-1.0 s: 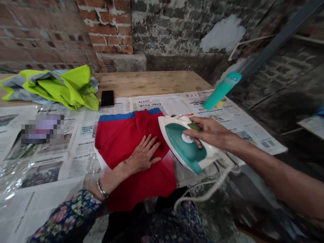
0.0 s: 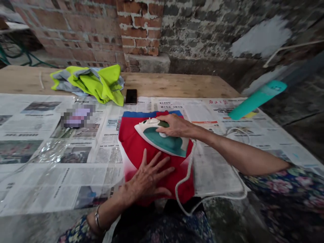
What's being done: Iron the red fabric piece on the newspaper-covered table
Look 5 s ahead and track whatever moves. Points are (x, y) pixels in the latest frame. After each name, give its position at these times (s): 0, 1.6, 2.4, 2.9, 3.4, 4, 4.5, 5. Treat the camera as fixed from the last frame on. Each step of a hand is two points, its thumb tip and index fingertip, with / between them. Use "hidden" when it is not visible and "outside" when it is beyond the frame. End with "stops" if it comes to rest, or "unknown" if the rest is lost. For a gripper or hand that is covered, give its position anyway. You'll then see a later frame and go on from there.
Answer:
teal and white iron: (163, 136) (224, 186) (196, 176) (183, 171) (147, 129) (147, 141) (150, 127) (185, 205)
left hand: (171, 197)/(176, 169) (150, 161)/(154, 151) (175, 174)/(177, 161) (141, 172)/(141, 159) (142, 175)/(145, 167) (141, 174)/(145, 168) (134, 172)/(140, 167) (126, 170)/(129, 164)
right hand: (155, 130)/(152, 127) (216, 173)/(200, 158) unknown

